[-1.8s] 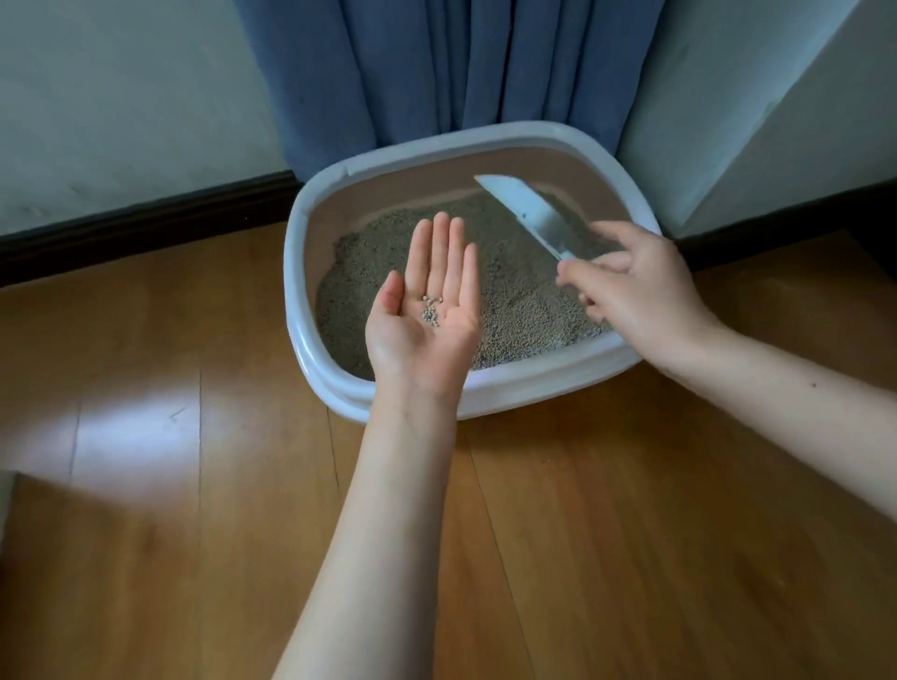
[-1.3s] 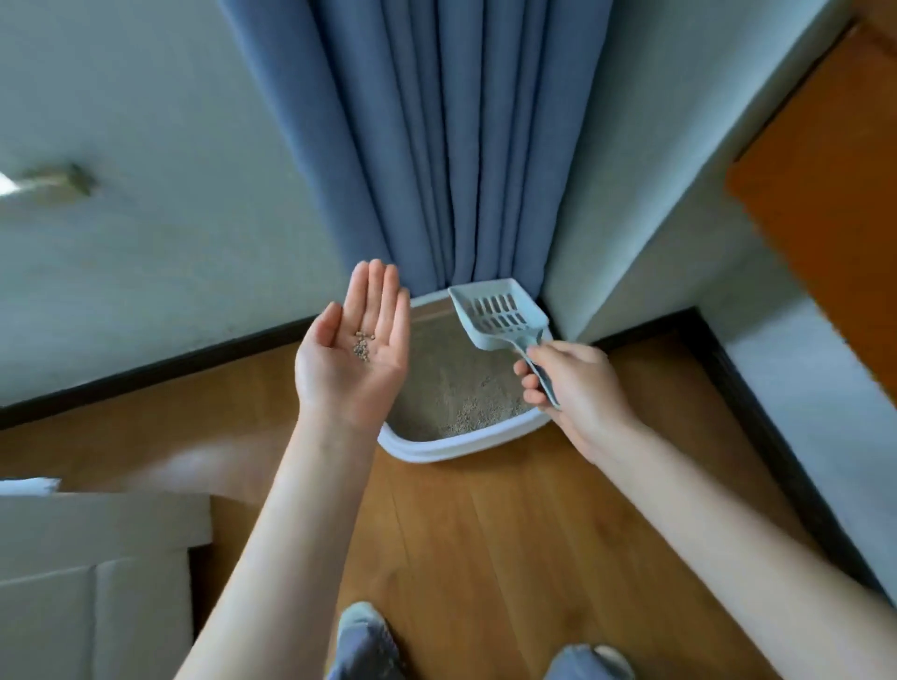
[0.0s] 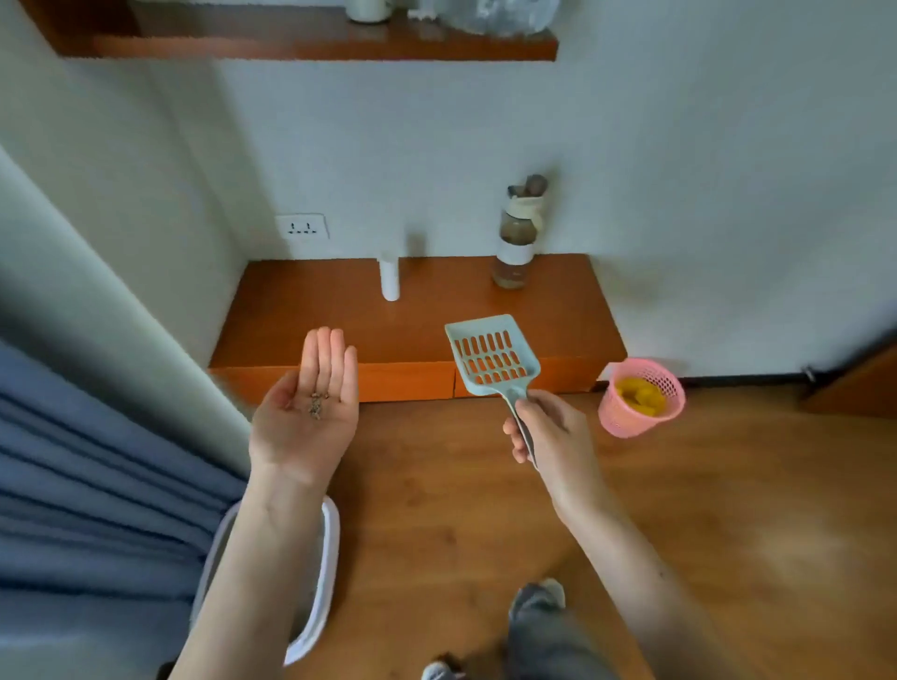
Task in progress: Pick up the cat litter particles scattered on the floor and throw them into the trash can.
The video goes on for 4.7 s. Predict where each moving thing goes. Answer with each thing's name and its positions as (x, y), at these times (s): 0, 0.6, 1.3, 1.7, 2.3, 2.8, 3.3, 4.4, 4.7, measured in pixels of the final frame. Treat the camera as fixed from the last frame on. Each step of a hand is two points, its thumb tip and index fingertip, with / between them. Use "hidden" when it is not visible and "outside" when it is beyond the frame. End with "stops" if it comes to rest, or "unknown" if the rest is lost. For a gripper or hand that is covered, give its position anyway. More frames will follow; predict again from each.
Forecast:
light blue litter scoop: (495, 359) (837, 438) outside outside (758, 325) (706, 362) (706, 362) (754, 321) (869, 266)
small bunch of cat litter particles: (317, 405) (603, 394) (828, 353) (791, 276) (686, 350) hidden hidden hidden hidden
left hand: (301, 376)/(323, 335) (608, 365)/(639, 343) (811, 327)/(873, 312) (786, 263)/(828, 254) (682, 341)/(701, 338) (634, 390)/(642, 397) (648, 392)/(644, 390) (686, 328)/(698, 329) (778, 257)/(787, 255)
right hand: (514, 398)/(500, 397) (841, 494)/(820, 494) outside outside/(896, 308) (760, 343)/(751, 342) (710, 376)/(703, 377) (712, 376)/(705, 377) (758, 336)/(751, 337) (871, 285)/(861, 283)

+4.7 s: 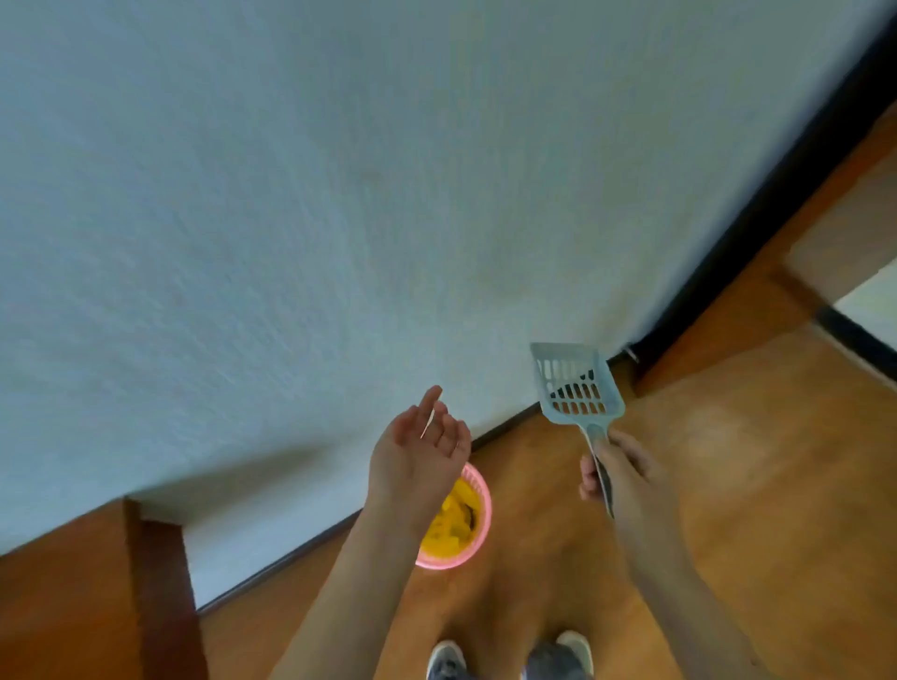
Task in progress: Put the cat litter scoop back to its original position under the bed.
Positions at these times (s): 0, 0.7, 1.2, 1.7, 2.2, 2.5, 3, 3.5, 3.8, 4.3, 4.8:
left hand: (428, 410)/(447, 391) outside outside unknown

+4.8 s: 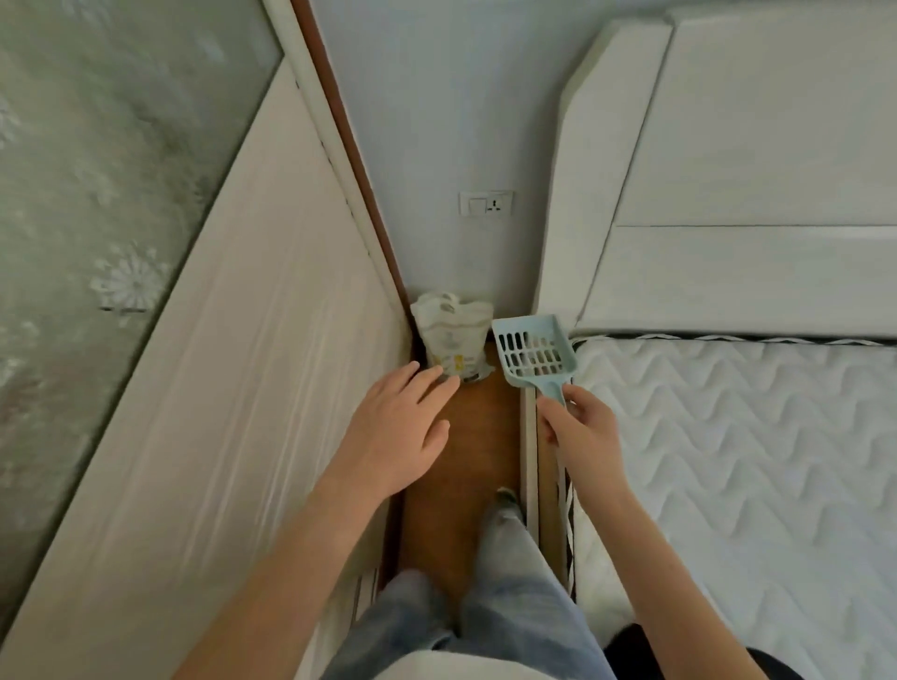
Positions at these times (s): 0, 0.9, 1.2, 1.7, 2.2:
light blue litter scoop: (535, 355) (500, 331) (508, 347) (502, 359) (499, 363)
left hand: (445, 416)/(451, 381) (461, 341)/(468, 328) (466, 354)/(472, 345) (468, 359)/(473, 356) (464, 365)/(470, 362)
right hand: (543, 400)/(535, 397) (495, 349)/(497, 344) (502, 359)/(498, 363) (501, 369)/(507, 374) (498, 380)/(505, 379)

